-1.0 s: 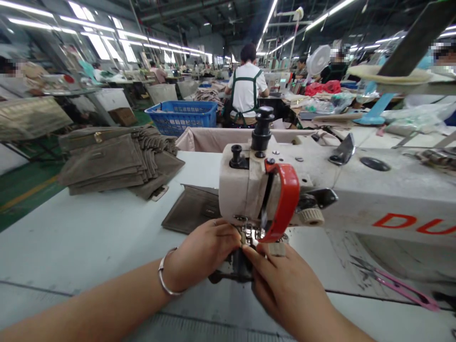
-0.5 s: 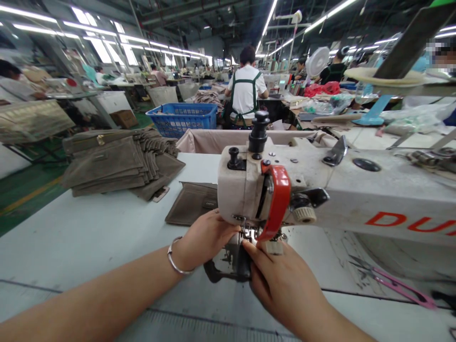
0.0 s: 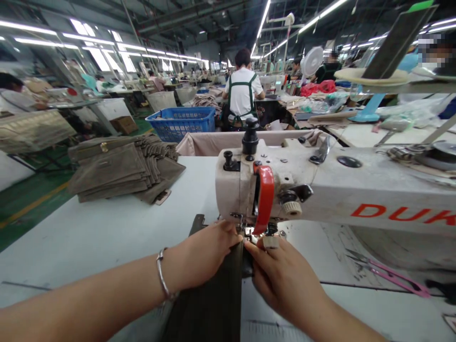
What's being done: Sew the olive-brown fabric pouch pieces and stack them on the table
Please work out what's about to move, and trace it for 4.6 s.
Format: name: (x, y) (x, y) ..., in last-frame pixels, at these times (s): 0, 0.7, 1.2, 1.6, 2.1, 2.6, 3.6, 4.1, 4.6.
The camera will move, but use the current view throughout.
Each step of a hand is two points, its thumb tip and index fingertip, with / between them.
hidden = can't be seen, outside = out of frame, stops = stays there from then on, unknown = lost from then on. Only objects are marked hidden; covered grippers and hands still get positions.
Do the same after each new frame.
olive-brown fabric pouch: (210, 285) (209, 285) (210, 292) (208, 295) (210, 304) (211, 301) (212, 286) (214, 268) (217, 243)
right hand: (259, 264)/(244, 244) (249, 272)/(243, 264) (231, 308)/(225, 313) outside outside outside unknown

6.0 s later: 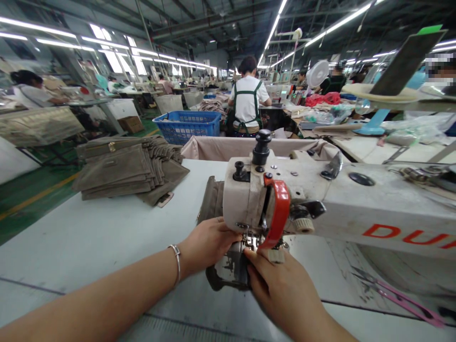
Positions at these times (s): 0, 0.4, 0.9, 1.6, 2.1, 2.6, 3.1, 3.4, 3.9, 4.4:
olive-brown fabric pouch: (216, 207) (207, 212) (200, 276) (200, 274) (203, 243) (210, 221) (207, 233) (206, 232) (207, 224) (208, 223)
left hand: (235, 240)/(243, 242) (231, 248)/(231, 249) (234, 318)/(244, 287) (242, 318)/(249, 295) (239, 274)/(250, 261) (228, 251)/(238, 246) (240, 263)/(245, 260) (242, 259)/(246, 262) (243, 247)/(246, 250) (242, 245)/(245, 249)
right hand: (256, 266)/(246, 252) (258, 270)/(246, 260) (263, 281)/(247, 277) (261, 286)/(242, 275) (262, 272)/(244, 253) (268, 257)/(263, 254) (255, 268)/(246, 264) (258, 268)/(247, 265) (258, 256)/(247, 253) (258, 253)/(248, 251)

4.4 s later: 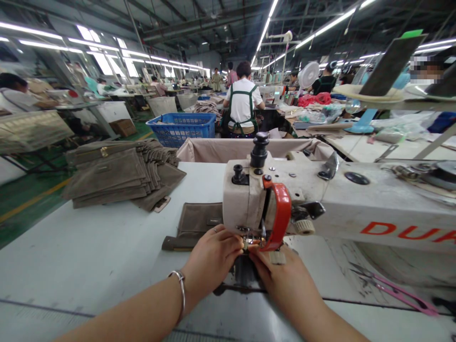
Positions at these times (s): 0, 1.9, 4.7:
olive-brown fabric pouch: (207, 226) outside hidden
left hand: (242, 247)/(245, 251) outside (170, 275)/(175, 258)

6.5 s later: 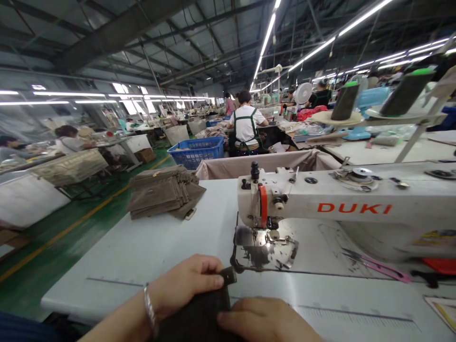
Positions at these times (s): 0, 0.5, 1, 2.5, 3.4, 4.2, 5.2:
olive-brown fabric pouch: (199, 314) (214, 277) (224, 252) (226, 250) (226, 247) (227, 244) (226, 235)
left hand: (229, 282)/(224, 287) (245, 242)/(241, 247) (253, 224)/(253, 222) (251, 247)/(260, 245) (251, 244)/(259, 242) (251, 272)/(259, 260) (254, 258)/(262, 254)
right hand: (232, 340)/(216, 325) (250, 278)/(238, 263) (259, 268)/(250, 260) (258, 272)/(252, 262) (258, 269)/(252, 258) (284, 253)/(281, 247) (267, 276)/(255, 269)

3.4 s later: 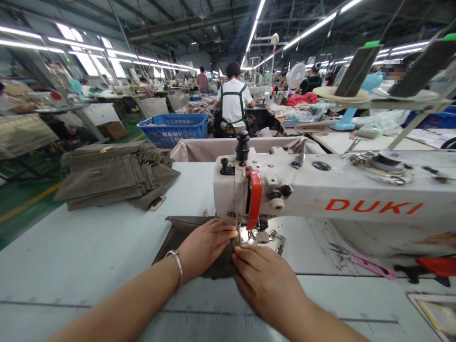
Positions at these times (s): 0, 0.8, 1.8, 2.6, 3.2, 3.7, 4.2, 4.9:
olive-brown fabric pouch: (199, 246) (200, 243) (200, 232) (201, 233) (201, 233) (201, 233) (200, 231) (202, 212)
left hand: (230, 241)/(240, 237) (228, 277)/(239, 261) (233, 259)/(243, 254) (235, 266)/(242, 266) (238, 266)/(244, 270) (241, 267)/(241, 275) (236, 264)/(244, 270) (233, 237)/(239, 240)
right hand: (237, 272)/(231, 259) (267, 249)/(264, 243) (247, 282)/(233, 274) (256, 282)/(243, 278) (257, 282)/(242, 277) (260, 284)/(240, 276) (260, 282)/(236, 269) (251, 262)/(239, 244)

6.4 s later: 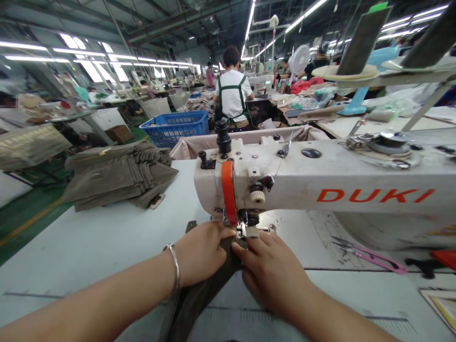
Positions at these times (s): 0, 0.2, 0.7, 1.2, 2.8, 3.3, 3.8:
olive-brown fabric pouch: (202, 283) (202, 283) (210, 277) (227, 283) (210, 262) (208, 270) (210, 258)
left hand: (217, 250)/(236, 249) (221, 255)/(241, 247) (204, 241)/(200, 228) (202, 238)/(212, 244) (213, 305)/(238, 276) (220, 325)/(236, 322) (194, 301)/(223, 278)
right hand: (245, 267)/(234, 246) (247, 268)/(235, 248) (248, 264)/(236, 247) (241, 260)/(229, 249) (238, 315)/(236, 319) (246, 334)/(238, 338) (238, 329)/(234, 329)

